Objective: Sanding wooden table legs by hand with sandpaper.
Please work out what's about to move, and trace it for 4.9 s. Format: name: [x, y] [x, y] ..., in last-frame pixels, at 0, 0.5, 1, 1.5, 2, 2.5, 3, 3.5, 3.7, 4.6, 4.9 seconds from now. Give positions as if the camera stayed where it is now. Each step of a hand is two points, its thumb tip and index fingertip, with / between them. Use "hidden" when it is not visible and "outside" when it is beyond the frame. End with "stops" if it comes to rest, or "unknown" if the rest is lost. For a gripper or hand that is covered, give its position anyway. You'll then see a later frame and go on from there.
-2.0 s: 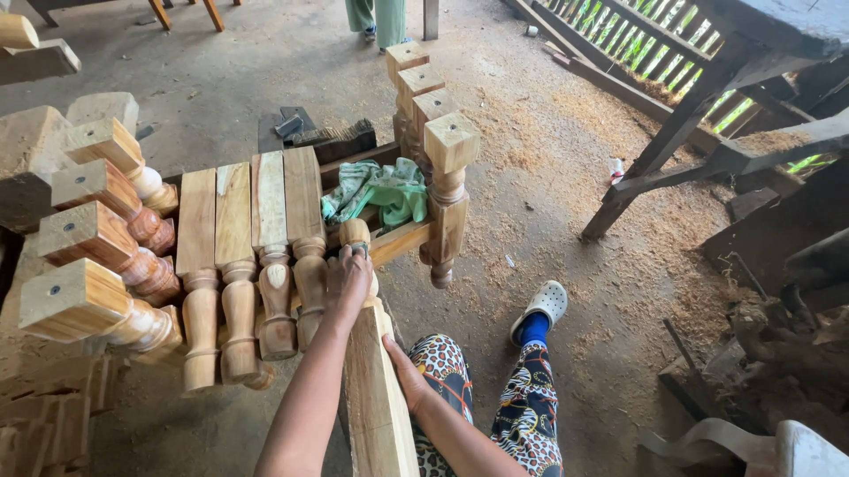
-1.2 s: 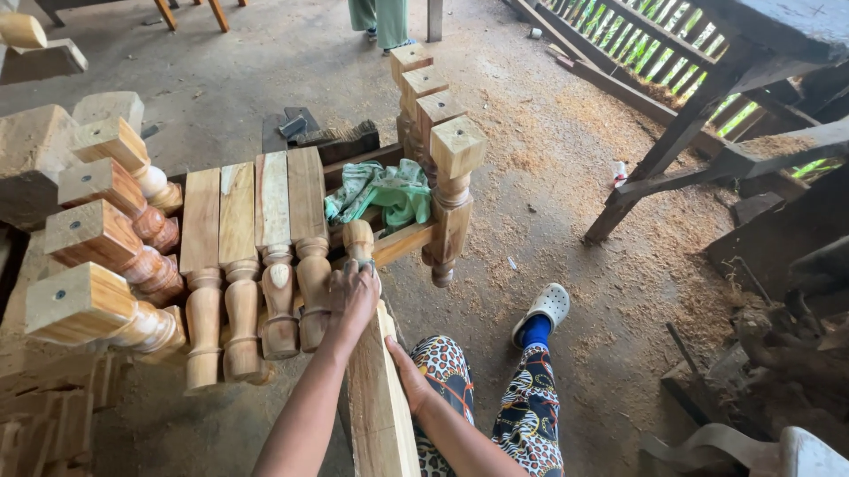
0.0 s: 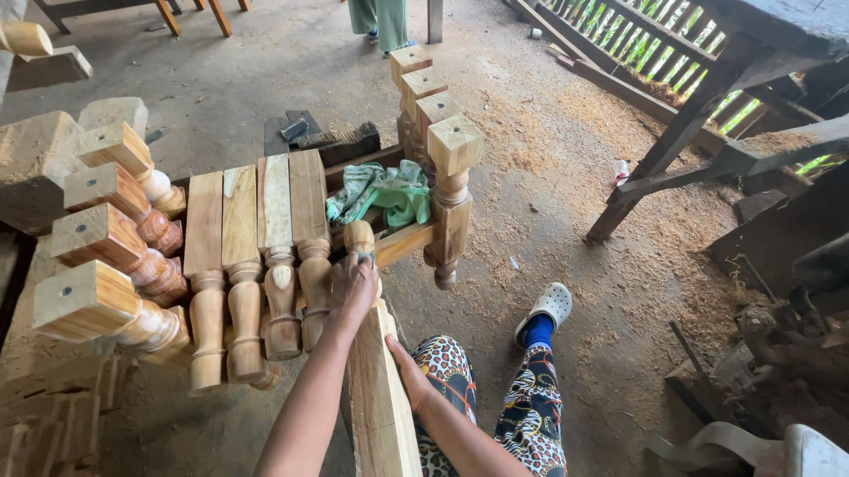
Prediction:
small piece of sandpaper: [363, 258] [363, 261] [366, 265] [359, 253] [360, 268] [361, 272] [357, 262] [361, 264] [360, 254] [347, 242] [334, 236]
left hand: [375, 270]/[368, 264] [375, 271]/[366, 262] [380, 274]/[371, 266] [369, 264]/[361, 257] [368, 277]/[363, 278] [369, 281]/[363, 280] [365, 271]/[356, 274] [367, 271]/[360, 275] [368, 267]/[363, 263] [358, 258]/[363, 248] [348, 260]/[358, 247]
right hand: [392, 338]/[375, 349] [392, 338]/[378, 346] [392, 338]/[376, 350] [397, 336]/[379, 352] [385, 343]/[369, 362] stops

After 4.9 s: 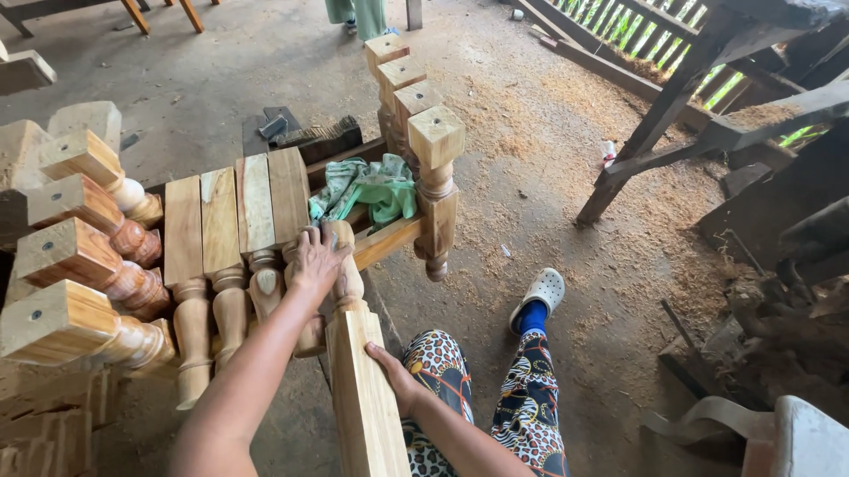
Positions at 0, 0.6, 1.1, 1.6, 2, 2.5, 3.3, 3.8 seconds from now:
pale turned wooden table leg: [357, 356] [356, 357] [360, 357] [361, 356] [362, 356] [361, 356] [373, 349] [374, 345]
small piece of sandpaper: [318, 235] [315, 235] [307, 247] [338, 265] [346, 272] [353, 274] [349, 271] [349, 246]
left hand: [334, 259]/[344, 244] [333, 253]/[338, 237] [318, 266]/[329, 237] [352, 271]/[349, 269] [355, 284]/[352, 275] [357, 284]/[354, 280] [352, 281]/[348, 268] [354, 259]/[352, 247]
right hand: [374, 343]/[356, 363] [372, 343]/[357, 362] [375, 342]/[358, 361] [375, 342]/[359, 360] [375, 343]/[358, 361] [376, 342]/[359, 358] [397, 337]/[371, 353] [398, 334]/[375, 349]

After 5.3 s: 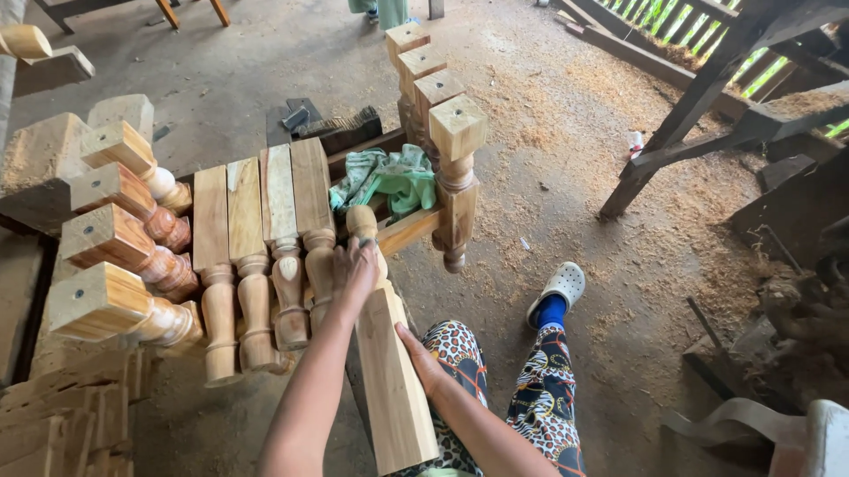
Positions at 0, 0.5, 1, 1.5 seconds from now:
small piece of sandpaper: [363, 242] [365, 252] [365, 259] [368, 262]

